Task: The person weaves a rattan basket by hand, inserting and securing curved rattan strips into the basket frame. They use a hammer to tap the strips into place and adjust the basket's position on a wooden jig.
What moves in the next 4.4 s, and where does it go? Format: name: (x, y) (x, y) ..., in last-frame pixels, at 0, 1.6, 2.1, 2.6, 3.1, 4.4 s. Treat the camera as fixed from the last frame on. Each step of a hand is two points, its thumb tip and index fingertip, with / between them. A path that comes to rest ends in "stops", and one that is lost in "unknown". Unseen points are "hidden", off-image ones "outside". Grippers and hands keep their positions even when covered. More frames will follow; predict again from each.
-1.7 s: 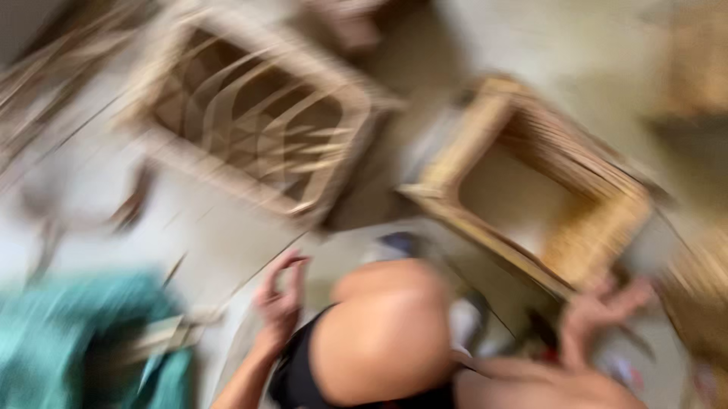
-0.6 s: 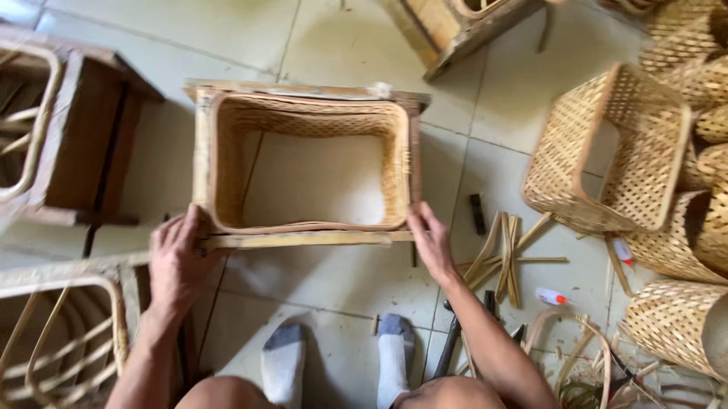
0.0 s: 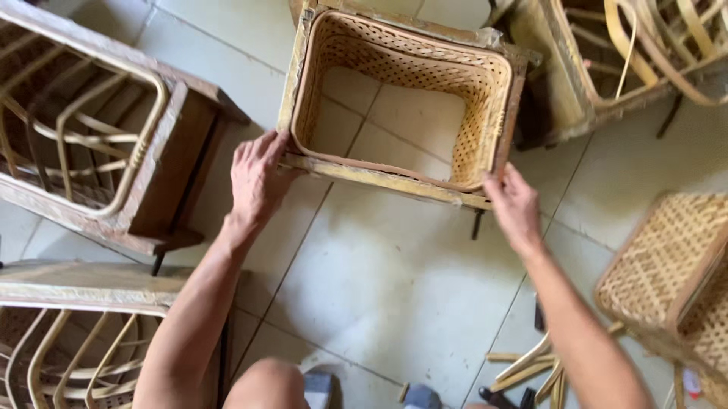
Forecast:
wooden jig holding a woven basket: (404, 100) (420, 238) (420, 238) (426, 179) (415, 154) (422, 231)
rattan hoop with bound joint: hidden hidden outside outside outside (504, 237)
left hand: (301, 171)/(284, 127) (269, 88)/(232, 78) (260, 109)/(247, 98) (384, 272)/(369, 236) (384, 252)/(374, 238) (386, 360)/(381, 326)
right hand: (483, 175)/(492, 160) outside (293, 8)/(304, 16) (312, 26)/(321, 16) outside (409, 325)/(409, 299)

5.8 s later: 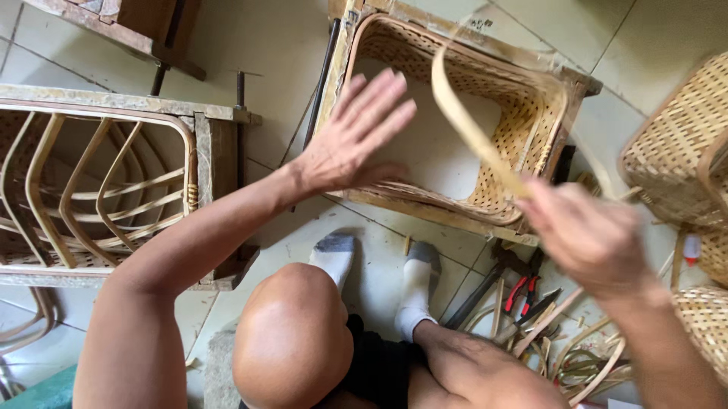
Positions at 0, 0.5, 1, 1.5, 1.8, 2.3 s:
rattan hoop with bound joint: (529, 114) (520, 112) (471, 112) (481, 118) (487, 115) (469, 118)
left hand: (401, 180)/(410, 108) (410, 166)/(442, 110) (384, 176)/(374, 167) (376, 204)/(368, 164) (370, 209)/(370, 164) (362, 203)/(368, 164)
right hand: (513, 205)/(521, 181) (574, 105)/(589, 34) (504, 82)/(526, 35) (486, 212)/(488, 202) (485, 211)/(487, 202) (572, 156)/(574, 169)

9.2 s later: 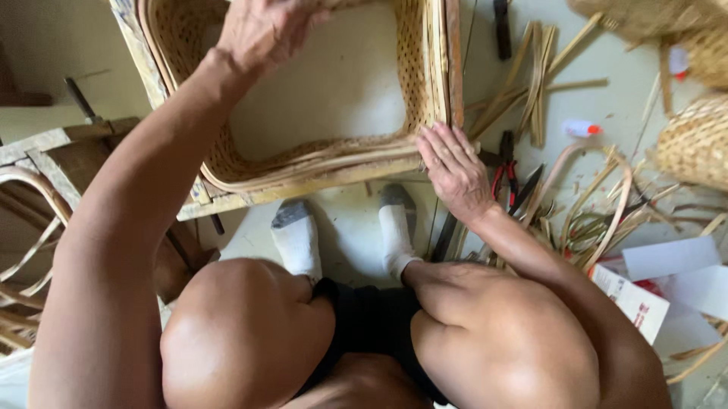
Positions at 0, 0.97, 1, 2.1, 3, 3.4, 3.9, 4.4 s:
rattan hoop with bound joint: (307, 74) (302, 83) (305, 82) (305, 92) (315, 92) (314, 85) (312, 92) (321, 78)
right hand: (430, 162)/(420, 139) (431, 144)/(443, 144) (431, 144)/(442, 144) (431, 180)/(417, 157) (374, 177)/(366, 168) (383, 158)/(372, 149) (410, 163)/(401, 155) (391, 168)/(378, 125)

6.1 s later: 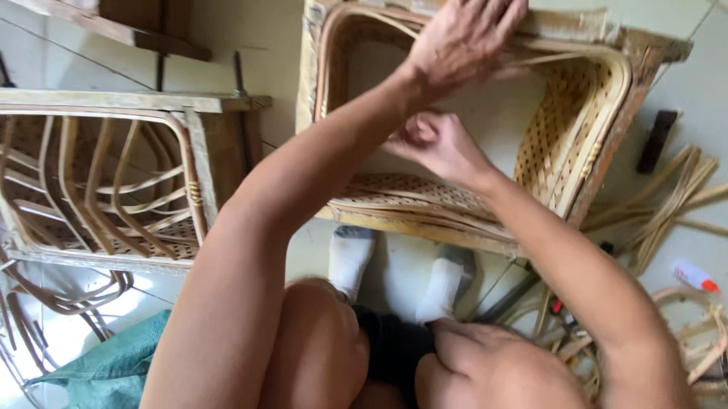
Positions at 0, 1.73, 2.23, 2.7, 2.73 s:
rattan hoop with bound joint: (466, 125) (463, 129) (436, 132) (436, 135) (440, 129)
right hand: (390, 145)/(395, 128) (411, 223)/(412, 207) (414, 223)/(397, 210) (580, 101)/(551, 96) (593, 95)/(562, 86)

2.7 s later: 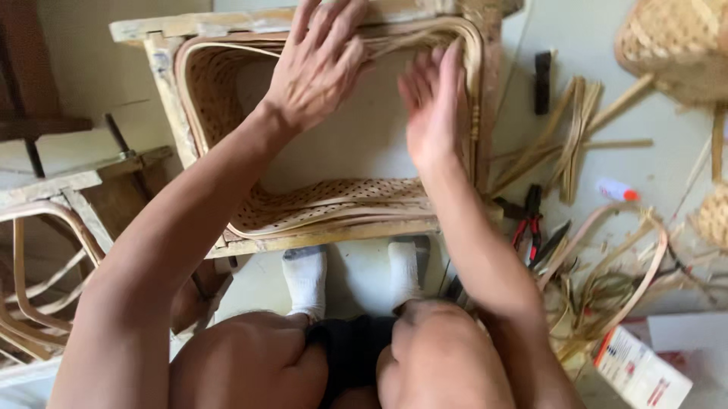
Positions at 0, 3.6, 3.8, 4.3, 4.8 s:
rattan hoop with bound joint: (332, 127) (344, 125) (344, 121) stops
right hand: (456, 54)/(433, 52) (323, 234)/(325, 212) (322, 235)/(319, 223) (318, 215)/(312, 202) (187, 135)/(212, 144)

